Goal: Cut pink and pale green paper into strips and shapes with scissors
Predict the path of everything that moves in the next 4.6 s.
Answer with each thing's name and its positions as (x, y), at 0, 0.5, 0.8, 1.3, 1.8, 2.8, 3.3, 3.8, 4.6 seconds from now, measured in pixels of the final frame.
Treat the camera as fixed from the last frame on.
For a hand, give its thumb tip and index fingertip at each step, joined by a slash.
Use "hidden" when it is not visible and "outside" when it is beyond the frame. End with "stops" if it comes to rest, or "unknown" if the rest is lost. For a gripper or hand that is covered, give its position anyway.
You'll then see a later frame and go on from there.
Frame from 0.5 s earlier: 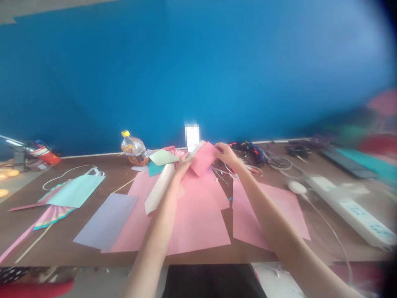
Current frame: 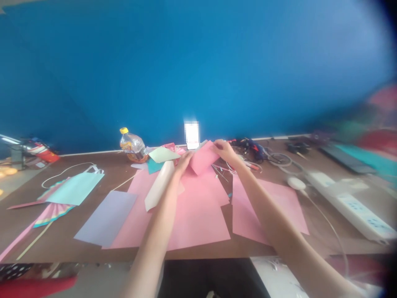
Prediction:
folded pink paper with pale green edge: (203, 157) (204, 161) (206, 161) (204, 162) (212, 164) (220, 160) (222, 138) (213, 139) (205, 152)
left hand: (194, 153)/(196, 154) (199, 157)/(201, 154) (201, 158)/(203, 155) (198, 156)/(202, 154) (191, 151)/(192, 154) unknown
right hand: (213, 149)/(212, 149) (212, 149)/(211, 150) (212, 149)/(211, 149) (210, 150)/(210, 151) (223, 148)/(224, 153) (223, 145)/(221, 140) (225, 141)/(224, 129) (227, 139)/(231, 123) (215, 151)/(217, 144)

